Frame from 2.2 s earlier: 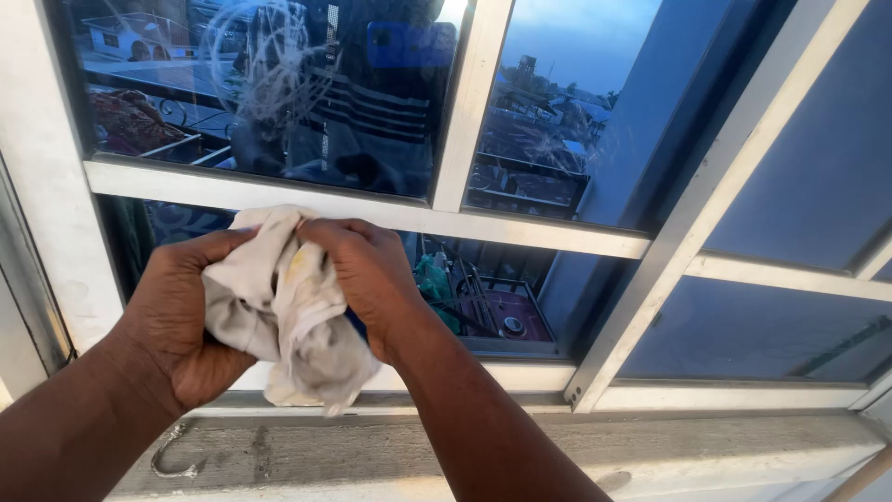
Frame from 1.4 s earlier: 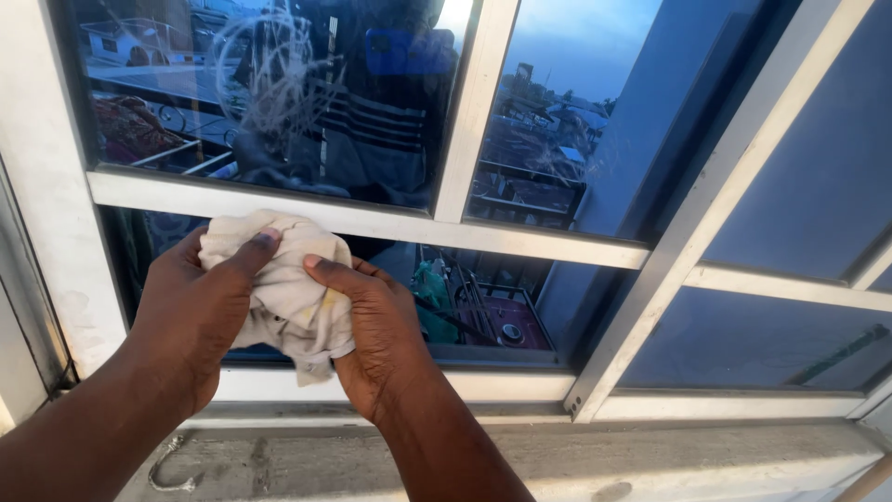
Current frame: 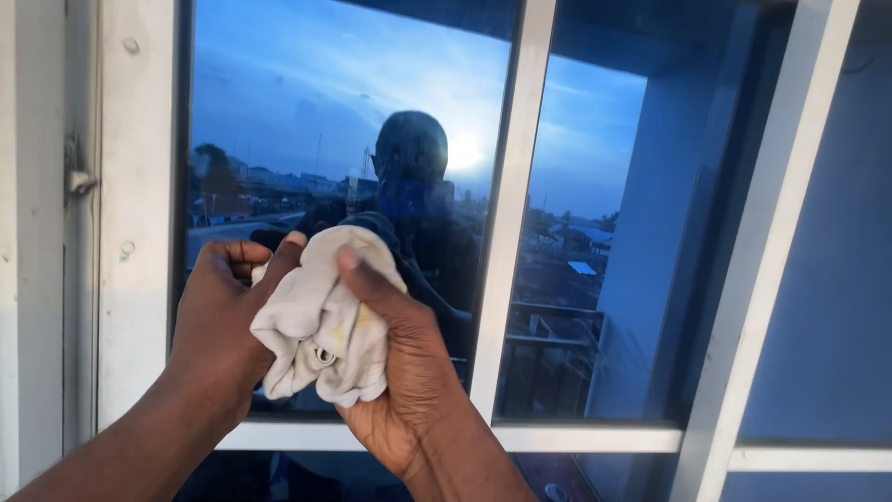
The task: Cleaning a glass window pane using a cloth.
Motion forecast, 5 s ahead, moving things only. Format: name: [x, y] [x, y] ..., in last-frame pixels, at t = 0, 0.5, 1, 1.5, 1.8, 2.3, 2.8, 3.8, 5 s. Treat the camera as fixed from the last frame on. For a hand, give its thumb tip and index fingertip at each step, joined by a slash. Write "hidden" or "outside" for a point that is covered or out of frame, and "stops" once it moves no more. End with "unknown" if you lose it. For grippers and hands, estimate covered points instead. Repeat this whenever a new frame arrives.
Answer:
crumpled white cloth: [325, 318] [300, 214] [296, 87] [282, 62] [253, 151] [256, 96] [354, 34] [327, 24] [356, 11]
left hand: [294, 235]/[274, 255] [241, 183]/[277, 230] [213, 176]/[193, 99] [184, 176]/[144, 72] [188, 144]/[155, 72] [197, 144]/[167, 60] [201, 141]/[164, 69] [197, 83]/outside [197, 84]/outside
right hand: [354, 257]/[314, 257] [269, 184]/[306, 171] [262, 125]/[309, 40] [203, 133]/[246, 24] [229, 189]/[217, 122] [226, 142]/[231, 59] [298, 57]/outside [291, 49]/outside [316, 40]/outside

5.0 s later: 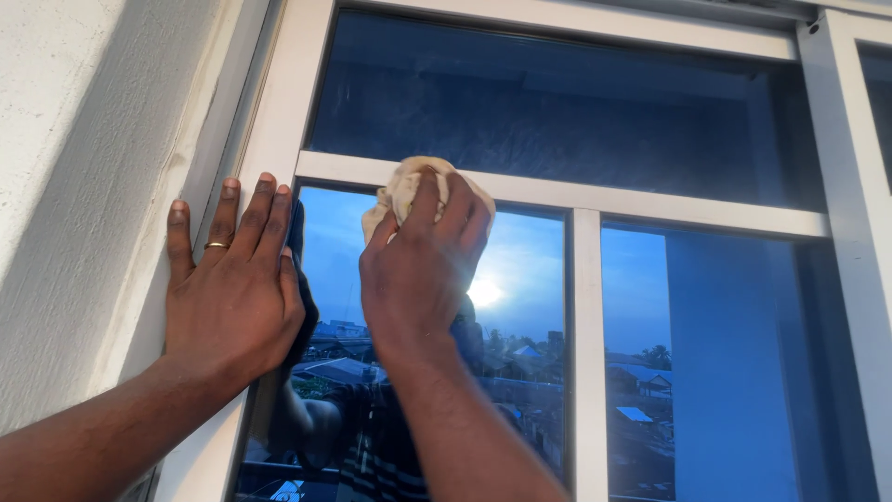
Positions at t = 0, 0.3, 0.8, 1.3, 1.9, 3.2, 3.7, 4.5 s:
crumpled white cloth: [421, 198] [344, 205] [376, 191] [486, 220] [460, 221] [421, 233] [431, 228] [420, 229]
right hand: [388, 222]/[430, 177] [304, 244]/[307, 182] [332, 215]/[362, 164] [447, 219]/[504, 182] [430, 221]/[479, 192] [376, 269]/[382, 226] [386, 268]/[389, 225] [400, 259]/[459, 202]

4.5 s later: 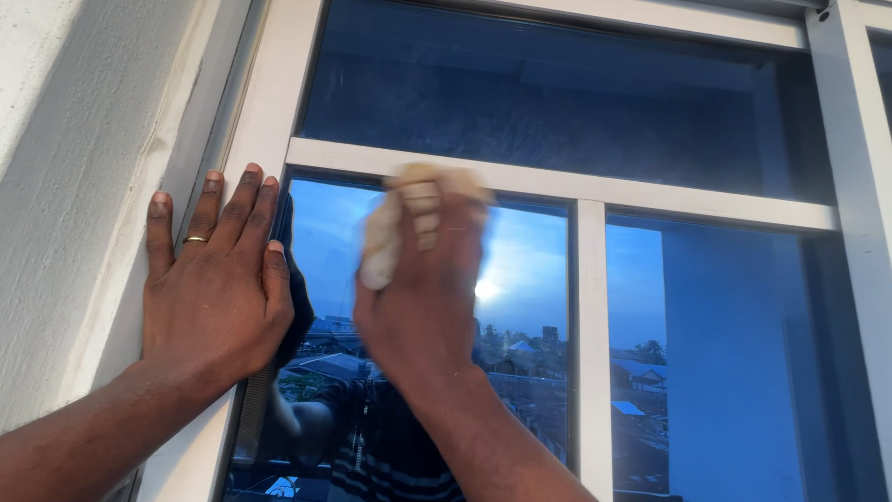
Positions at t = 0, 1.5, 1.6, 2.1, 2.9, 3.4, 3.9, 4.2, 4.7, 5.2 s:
crumpled white cloth: [415, 216] [368, 243] [419, 201] [457, 201] [418, 210] [456, 198] [412, 209] [424, 204] [406, 220] [373, 240]
left hand: [275, 254]/[259, 181] [273, 261]/[262, 191] [274, 261]/[260, 190] [276, 265]/[260, 193] [283, 265]/[261, 193] [281, 263]/[258, 193] [279, 266]/[260, 193] [280, 269]/[259, 195] [278, 269]/[261, 193] [272, 292]/[260, 226]
right hand: [395, 248]/[457, 186] [345, 298]/[337, 243] [383, 257]/[392, 196] [431, 228]/[479, 163] [375, 255]/[387, 199] [408, 219]/[449, 175] [386, 242]/[431, 175] [380, 245]/[403, 187] [385, 247]/[421, 185] [355, 266]/[389, 203]

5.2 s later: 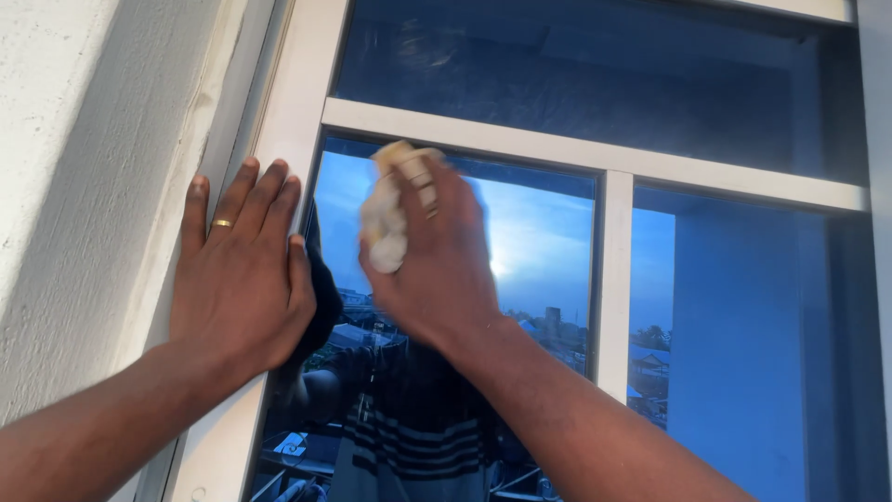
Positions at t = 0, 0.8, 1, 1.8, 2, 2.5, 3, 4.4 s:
crumpled white cloth: [400, 199] [346, 147] [319, 192] [322, 167] [391, 145] [405, 155] [384, 189] [469, 191]
left hand: [297, 246]/[285, 178] [286, 293]/[291, 207] [283, 294]/[288, 206] [274, 301]/[280, 206] [272, 300]/[279, 209] [281, 295]/[278, 206] [322, 249]/[291, 163] [314, 239]/[305, 161]
right hand: [381, 225]/[418, 161] [326, 180]/[329, 124] [317, 225]/[316, 168] [310, 225]/[313, 159] [361, 191]/[370, 135] [383, 170]/[421, 127] [351, 218]/[381, 165] [428, 215]/[446, 172]

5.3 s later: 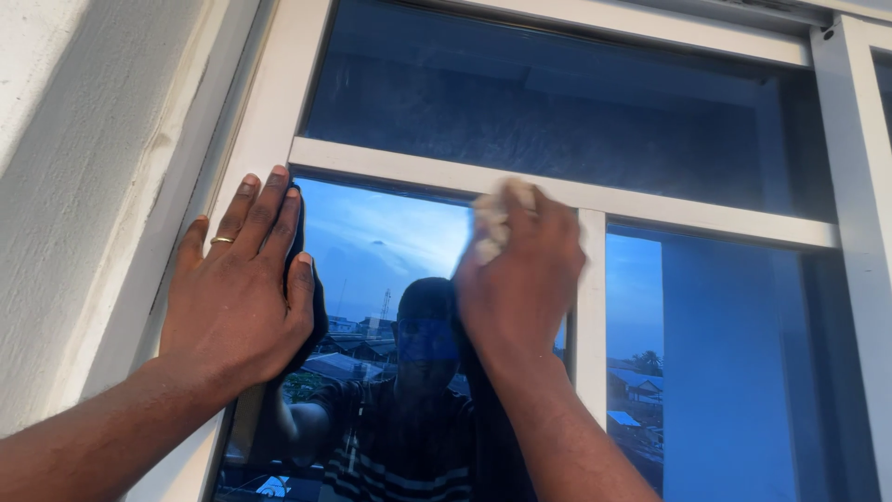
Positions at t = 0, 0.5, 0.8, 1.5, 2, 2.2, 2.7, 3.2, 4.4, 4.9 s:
crumpled white cloth: [502, 218] [492, 217] [373, 257] [407, 246] [356, 283] [438, 218] [409, 239] [368, 287] [364, 245] [314, 254]
left hand: [303, 265]/[289, 189] [306, 267]/[289, 191] [302, 264]/[288, 190] [303, 265]/[288, 190] [301, 264]/[285, 196] [300, 268]/[285, 194] [299, 269]/[290, 196] [303, 267]/[293, 194] [277, 319]/[267, 225] [268, 347]/[261, 263]
right hand: [463, 242]/[482, 202] [454, 238]/[480, 186] [377, 275]/[378, 220] [412, 264]/[444, 213] [350, 329]/[343, 257] [407, 253]/[424, 201] [402, 260]/[420, 204] [367, 291]/[390, 235] [354, 276]/[382, 203] [312, 290]/[316, 229]

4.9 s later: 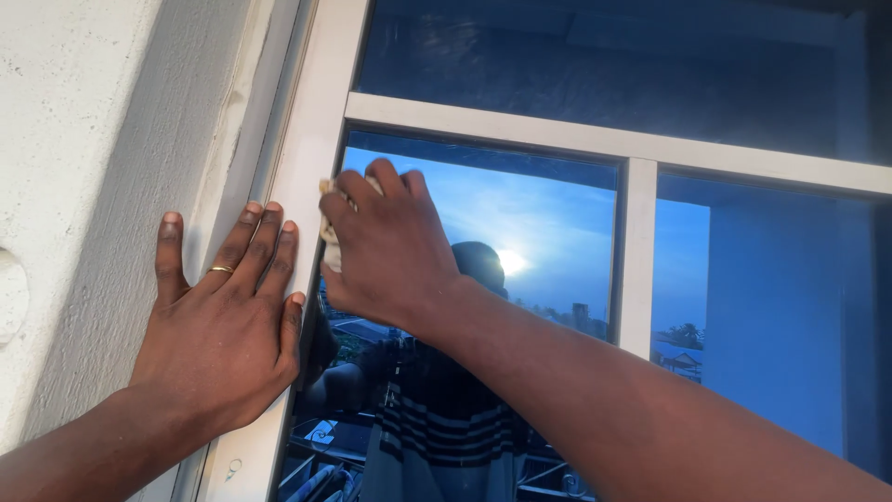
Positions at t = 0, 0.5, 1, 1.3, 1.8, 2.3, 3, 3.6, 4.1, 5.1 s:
crumpled white cloth: [337, 220] [336, 192] [343, 175] [332, 285] [331, 306] [376, 266] [349, 335] [359, 362] [381, 350] [496, 226]
left hand: [294, 309]/[286, 229] [296, 307]/[291, 226] [295, 310]/[288, 226] [297, 305]/[291, 221] [287, 306]/[281, 229] [280, 296]/[276, 227] [304, 298]/[293, 222] [304, 286]/[294, 214] [298, 287]/[289, 213] [299, 292]/[289, 216]
right hand: [336, 255]/[339, 196] [329, 233]/[330, 165] [343, 198]/[347, 150] [348, 316]/[327, 266] [326, 365]/[307, 297] [365, 313]/[349, 241] [364, 378]/[327, 306] [380, 415]/[334, 355] [399, 408]/[357, 338] [477, 256]/[496, 201]

